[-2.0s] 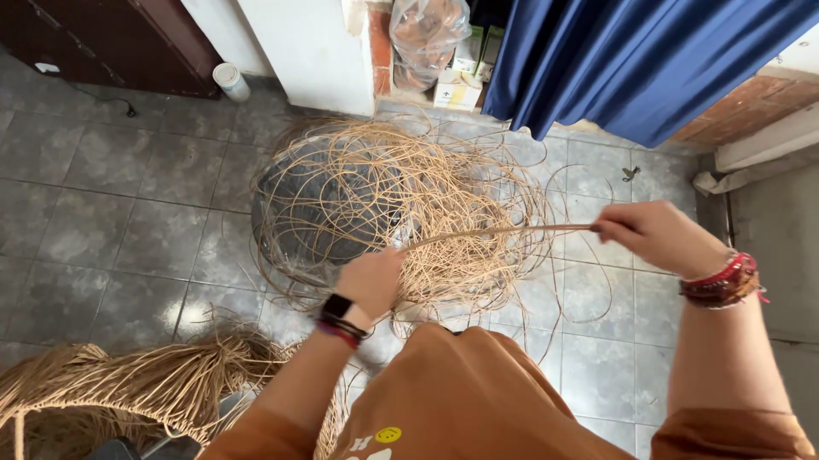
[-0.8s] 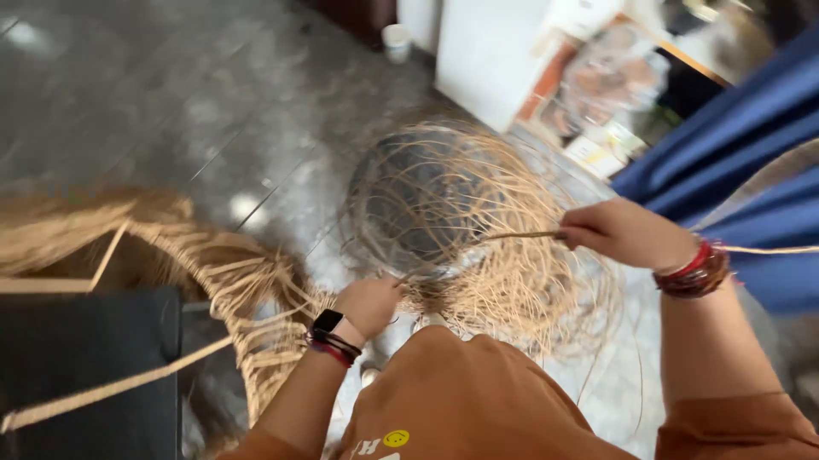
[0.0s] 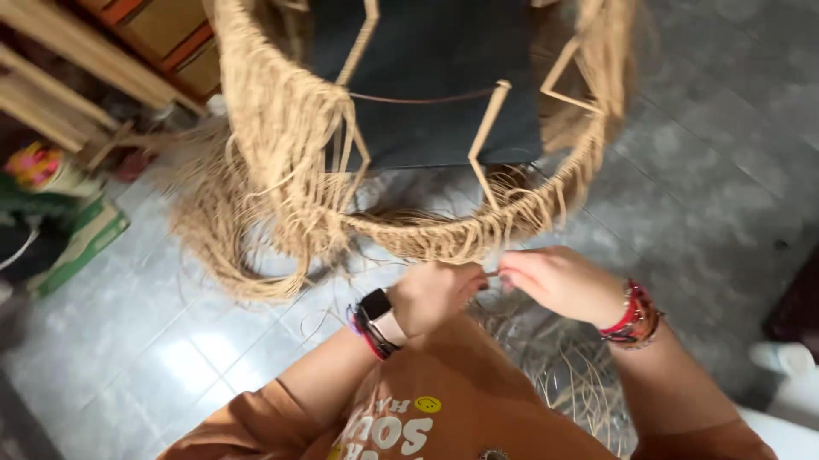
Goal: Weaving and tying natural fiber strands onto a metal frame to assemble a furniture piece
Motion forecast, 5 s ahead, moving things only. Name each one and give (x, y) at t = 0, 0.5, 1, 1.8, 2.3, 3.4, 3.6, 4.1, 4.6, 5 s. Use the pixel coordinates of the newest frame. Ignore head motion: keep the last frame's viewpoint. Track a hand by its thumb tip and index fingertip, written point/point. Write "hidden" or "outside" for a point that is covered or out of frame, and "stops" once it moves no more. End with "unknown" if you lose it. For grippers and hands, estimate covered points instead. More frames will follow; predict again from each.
tan natural fiber strand: (491, 273) (399, 203) (381, 161) (421, 116) (429, 109) (410, 131) (408, 129) (401, 126) (403, 129) (388, 131)
left hand: (477, 285)/(476, 281) (356, 207)/(354, 210) (340, 174)/(344, 163) (421, 144)/(414, 149) (432, 128)/(429, 126) (434, 182)/(443, 181) (433, 194)/(439, 200) (427, 191)/(425, 208) (416, 159)/(424, 166) (392, 235)/(398, 245)
right hand: (512, 276)/(492, 267) (449, 205)/(444, 212) (433, 153)/(424, 155) (439, 116)/(431, 79) (448, 155)/(451, 146) (419, 146)/(411, 140) (417, 146)/(407, 140) (415, 144)/(400, 135) (410, 154)/(404, 140) (399, 148)/(386, 133)

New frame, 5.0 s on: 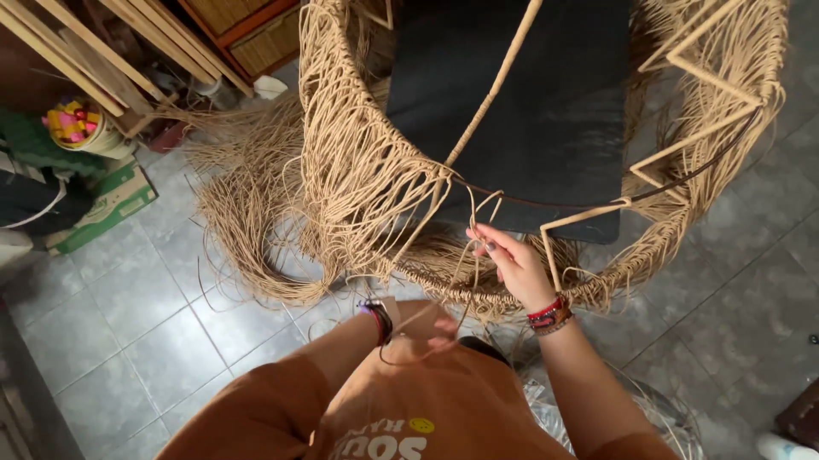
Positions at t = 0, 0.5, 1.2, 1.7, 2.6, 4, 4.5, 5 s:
tan natural fiber strand: (473, 215) (471, 214) (472, 211) (474, 216) (469, 216) (482, 185) (470, 188) (465, 215)
left hand: (456, 322)/(460, 333) (484, 279)/(486, 287) (481, 311)/(481, 316) (476, 285)/(486, 284) (466, 282)/(476, 282) (475, 129)/(477, 132) (451, 112)/(456, 114) (455, 260)/(469, 266)
right hand: (487, 244)/(475, 223) (487, 247)/(477, 226) (490, 246)/(476, 226) (489, 247)/(475, 227) (479, 252)/(465, 227) (493, 241)/(477, 248) (488, 262)/(475, 267) (479, 262)/(481, 258)

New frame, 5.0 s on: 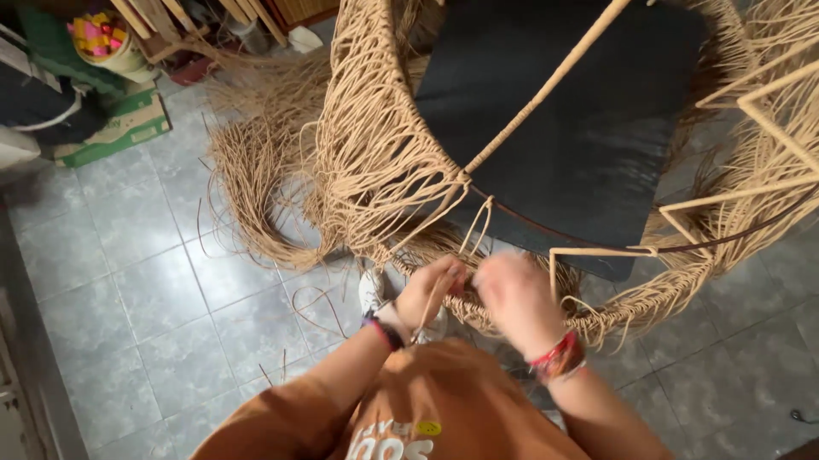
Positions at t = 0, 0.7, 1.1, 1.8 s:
tan natural fiber strand: (479, 226) (417, 193) hidden hidden
left hand: (456, 271)/(469, 280) (339, 228)/(342, 210) (338, 283)/(318, 261) outside
right hand: (481, 280)/(484, 276) (473, 188)/(479, 177) (508, 265)/(521, 236) outside

